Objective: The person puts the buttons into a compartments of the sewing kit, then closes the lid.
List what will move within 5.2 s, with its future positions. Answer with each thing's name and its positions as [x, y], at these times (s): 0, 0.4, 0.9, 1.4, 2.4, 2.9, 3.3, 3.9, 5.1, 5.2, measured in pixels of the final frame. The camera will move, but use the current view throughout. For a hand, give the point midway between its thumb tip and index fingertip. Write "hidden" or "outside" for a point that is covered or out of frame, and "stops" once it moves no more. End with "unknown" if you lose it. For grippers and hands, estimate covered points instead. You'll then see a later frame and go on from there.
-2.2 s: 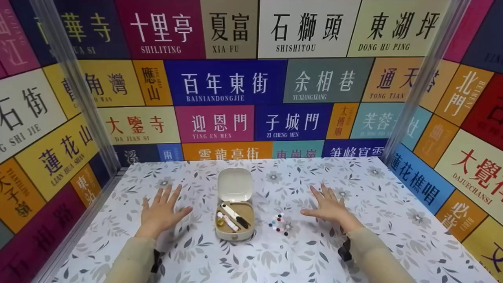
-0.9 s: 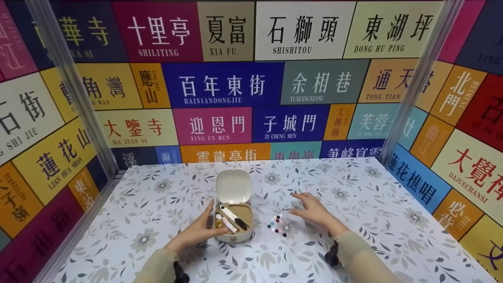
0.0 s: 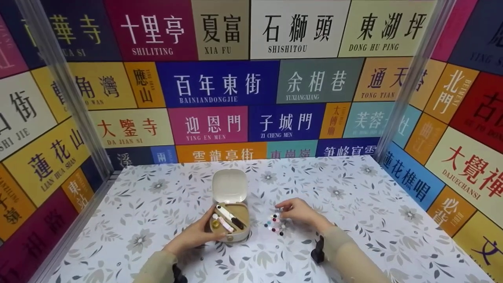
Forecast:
right hand: [283, 208] [282, 209] [282, 210] [283, 211] [287, 213] [289, 210] [293, 207] [293, 203] [288, 202] [288, 202]

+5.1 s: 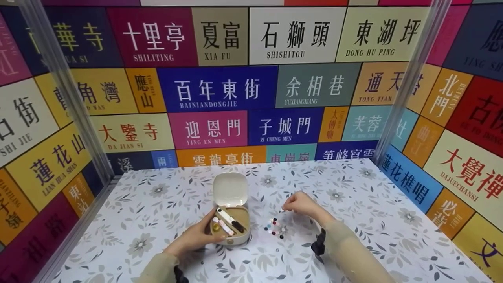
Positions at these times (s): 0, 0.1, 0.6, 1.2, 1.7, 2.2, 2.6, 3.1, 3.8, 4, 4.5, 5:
white round button: [282, 211] [282, 211] [277, 209] [270, 209] [265, 210] [259, 212] [255, 214] [250, 216] [247, 218] [247, 219] stops
right hand: [288, 205] [288, 205] [284, 204] [275, 203] [269, 205] [265, 207] [261, 208] [256, 210] [253, 212] [253, 213] stops

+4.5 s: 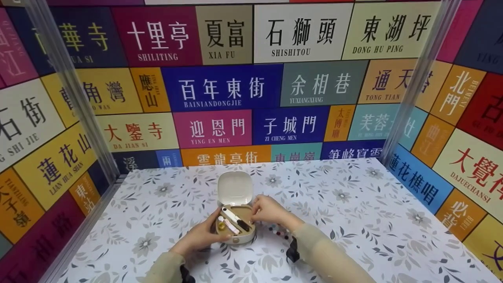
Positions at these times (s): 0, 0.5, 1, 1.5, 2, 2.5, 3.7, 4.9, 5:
right hand: [256, 216] [255, 216] [269, 204] [287, 210] [283, 215] [285, 216] [288, 210] [291, 205] [291, 205]

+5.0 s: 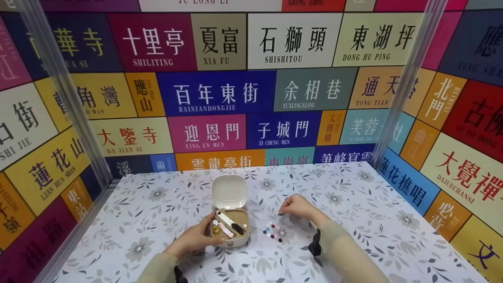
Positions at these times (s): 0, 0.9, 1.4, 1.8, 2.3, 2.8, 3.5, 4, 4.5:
black round button: [279, 215] [274, 212] [270, 214] [268, 214] [267, 214] [263, 212] [255, 214] [251, 216] [246, 218]
right hand: [285, 208] [279, 206] [275, 208] [273, 208] [272, 208] [268, 207] [260, 208] [256, 209] [251, 212]

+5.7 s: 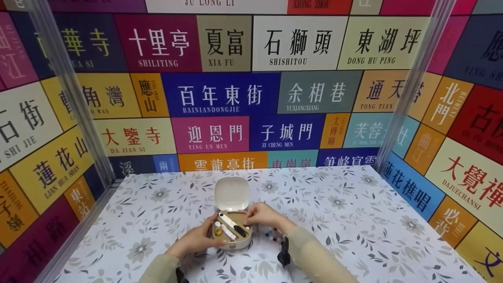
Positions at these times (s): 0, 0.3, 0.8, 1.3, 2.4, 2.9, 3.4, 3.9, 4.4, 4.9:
pale pink round button: hidden hidden hidden [279, 229] [280, 230] [280, 231] [280, 229] [281, 225] [280, 219] [274, 219]
right hand: [250, 218] [252, 215] [274, 212] [284, 223] [287, 226] [288, 226] [287, 222] [288, 218] [285, 214] [278, 213]

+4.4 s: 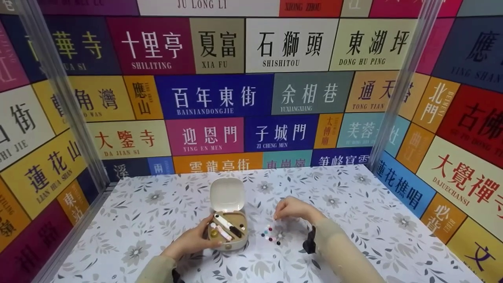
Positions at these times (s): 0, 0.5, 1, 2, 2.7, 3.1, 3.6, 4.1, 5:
pale pink round button: [275, 219] [269, 219] [259, 218] [246, 220] [244, 222] stops
right hand: [280, 214] [273, 213] [264, 212] [250, 215] [249, 216] [249, 217] [248, 217] [259, 210] [274, 221]

